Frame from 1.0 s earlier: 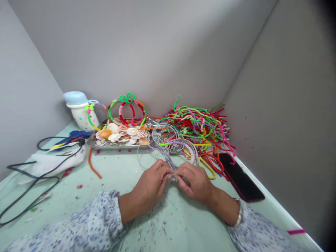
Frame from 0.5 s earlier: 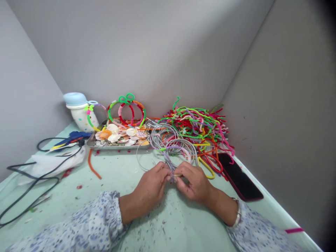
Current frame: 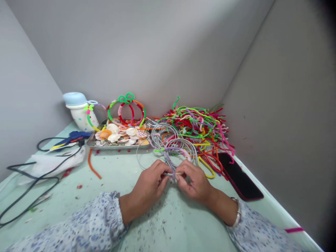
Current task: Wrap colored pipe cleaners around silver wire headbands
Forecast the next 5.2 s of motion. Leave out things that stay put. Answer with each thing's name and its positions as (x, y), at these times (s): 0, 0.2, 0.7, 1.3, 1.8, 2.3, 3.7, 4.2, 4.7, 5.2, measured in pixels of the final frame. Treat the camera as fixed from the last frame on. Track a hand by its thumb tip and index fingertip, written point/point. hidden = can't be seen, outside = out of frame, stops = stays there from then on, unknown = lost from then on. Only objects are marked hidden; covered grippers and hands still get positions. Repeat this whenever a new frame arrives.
partly wrapped silver wire headband: (174, 149) (175, 149) (185, 142) (184, 142) (187, 143) (182, 143) (187, 140) (181, 143) (179, 147) (179, 147)
lavender pipe cleaner: (172, 170) (172, 170) (170, 164) (170, 170) (172, 174) (172, 174) (169, 184) (170, 192) stops
left hand: (166, 177)/(172, 176) (167, 176)/(172, 176) (165, 172)/(168, 164) (170, 182)/(181, 182) (167, 173)/(172, 171) (173, 170)/(171, 181) (171, 169)/(171, 176) (167, 172)/(170, 168) (170, 174)/(171, 174) (170, 174)/(170, 175)
right hand: (178, 176)/(176, 176) (178, 176)/(176, 177) (184, 167)/(183, 169) (185, 167)/(183, 169) (189, 160)/(187, 162) (179, 172)/(177, 172) (180, 170)/(176, 168) (178, 173)/(175, 174) stops

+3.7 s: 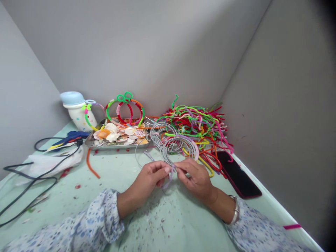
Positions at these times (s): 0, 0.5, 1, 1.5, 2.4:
partly wrapped silver wire headband: (185, 139) (179, 142) (178, 146) stops
lavender pipe cleaner: (168, 183) (169, 190) (168, 191) (168, 192) (165, 191)
left hand: (170, 168)/(170, 175) (166, 171)/(169, 166) (168, 172)/(170, 173) (169, 173)/(169, 174) (171, 176)/(169, 176)
right hand: (179, 169)/(175, 167) (177, 172)/(173, 172) (177, 173)/(172, 174) (177, 174)/(172, 174) (177, 176)/(172, 174)

